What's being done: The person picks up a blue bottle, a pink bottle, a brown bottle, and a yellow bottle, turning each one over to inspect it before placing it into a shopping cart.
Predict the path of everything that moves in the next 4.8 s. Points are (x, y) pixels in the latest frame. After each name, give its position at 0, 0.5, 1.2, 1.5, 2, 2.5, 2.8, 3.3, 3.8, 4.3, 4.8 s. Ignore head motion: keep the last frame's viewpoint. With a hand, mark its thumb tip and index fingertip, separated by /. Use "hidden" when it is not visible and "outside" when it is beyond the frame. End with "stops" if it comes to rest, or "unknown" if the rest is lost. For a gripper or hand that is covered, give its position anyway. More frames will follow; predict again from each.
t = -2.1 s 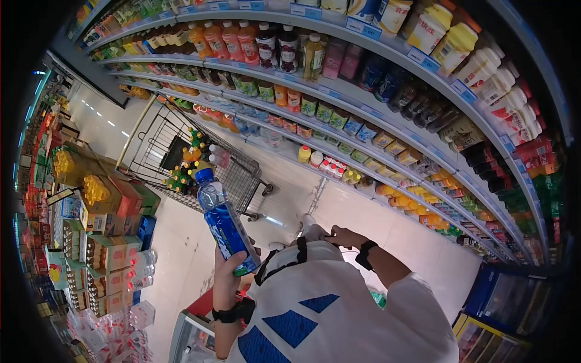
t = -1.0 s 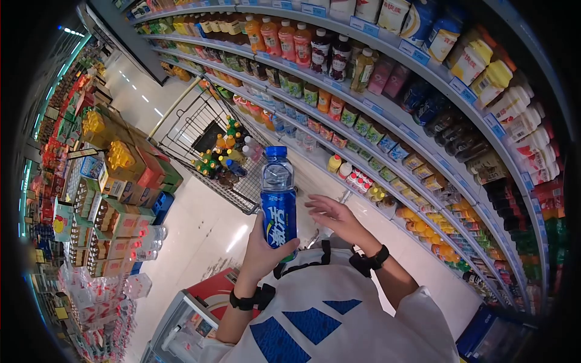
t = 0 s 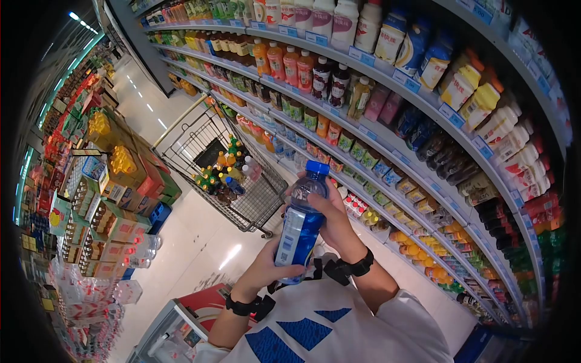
blue-labeled drink bottle: (302, 223) (306, 215) (310, 210) (313, 207) (392, 145) (408, 129) stops
left hand: (306, 267)/(299, 235) (310, 255)/(303, 230) (299, 240)/(313, 227) (319, 250)/(313, 225) (298, 248)/(284, 230) (285, 254)/(267, 243) (286, 248)/(268, 239) (270, 248)/(254, 242) (227, 237)/(218, 231) (215, 246)/(209, 246) (241, 267)/(238, 270)
right hand: (304, 195)/(306, 173) (302, 189)/(308, 170) (317, 178)/(316, 168) (316, 215)/(320, 168) (382, 149)/(399, 130) (401, 126)/(419, 119) (403, 125)/(423, 118) (334, 188)/(334, 180) (283, 206)/(284, 197) (234, 181)/(232, 173) (228, 185)/(227, 179)

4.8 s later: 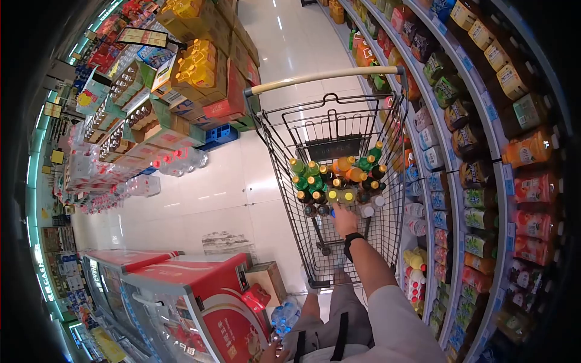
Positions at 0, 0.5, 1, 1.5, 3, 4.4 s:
blue-labeled drink bottle: (334, 213) (340, 310) outside outside outside outside
left hand: (286, 351)/(280, 344) (282, 347)/(281, 331) outside outside unknown
right hand: (334, 219)/(337, 209) (334, 325)/(347, 315) outside unknown

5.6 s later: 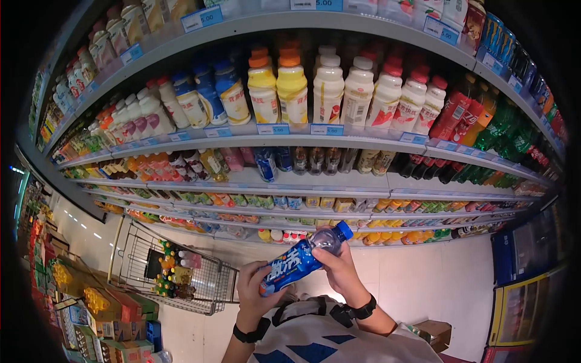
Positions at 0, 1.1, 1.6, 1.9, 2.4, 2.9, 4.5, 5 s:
blue-labeled drink bottle: (302, 260) (289, 168) (287, 166) stops
left hand: (284, 286)/(271, 270) (224, 243)/(220, 230) (230, 251)/(225, 237) (235, 273)/(225, 258) (249, 319)/(238, 306) (240, 348)/(226, 338) (209, 345)/(206, 346) unknown
right hand: (315, 250)/(320, 230) (277, 173)/(281, 158) (275, 163)/(288, 147) (284, 177)/(291, 161) (289, 254)/(289, 242) (259, 300)/(251, 285) (181, 267)/(180, 258) unknown

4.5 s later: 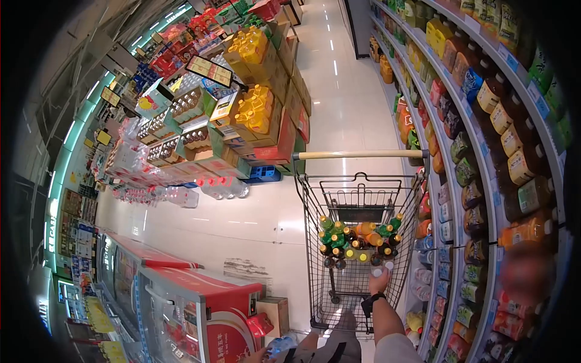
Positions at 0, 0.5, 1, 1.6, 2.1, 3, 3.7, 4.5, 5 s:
clear bottle with pink label: (377, 273) hidden hidden outside outside hidden outside hidden hidden

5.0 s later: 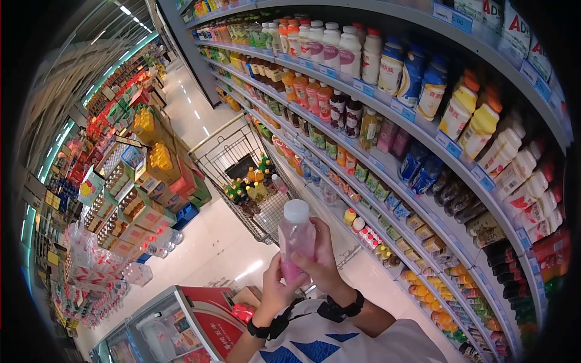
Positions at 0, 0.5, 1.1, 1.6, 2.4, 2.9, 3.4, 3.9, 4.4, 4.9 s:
clear bottle with pink label: (296, 243) (285, 228) (327, 185) (382, 144) (380, 141) stops
clear bottle with pink label: (280, 184) (280, 184) (280, 184) (280, 184) (280, 184) (280, 184) (280, 184) (280, 184) (278, 183) (269, 192)
left hand: (303, 274)/(289, 250) (283, 255)/(285, 237) (280, 245)/(281, 224) (262, 245)/(257, 233) (286, 232)/(276, 226) (287, 236)/(273, 229) (281, 227)/(271, 226) (246, 211)/(240, 212) (244, 244)/(242, 246) (244, 226)/(244, 229)
right hand: (295, 254)/(308, 217) (282, 238)/(299, 206) (316, 192)/(333, 174) (373, 151)/(386, 136) (380, 143)/(391, 137) (335, 179)/(334, 170) (310, 191)/(306, 183) (273, 178)/(273, 173) (272, 178)/(274, 174) (261, 183)/(265, 179)

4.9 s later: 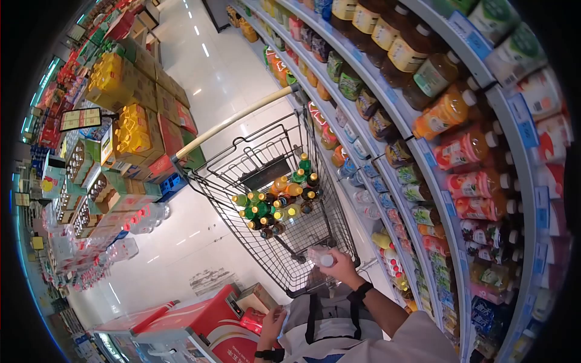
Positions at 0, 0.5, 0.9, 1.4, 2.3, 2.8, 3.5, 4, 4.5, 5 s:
clear bottle with pink label: (320, 257) outside outside outside outside outside outside outside outside outside
left hand: (286, 314)/(282, 308) outside/(343, 360) outside outside outside outside outside outside outside outside
right hand: (320, 266)/(326, 255) outside outside outside outside outside outside outside outside outside

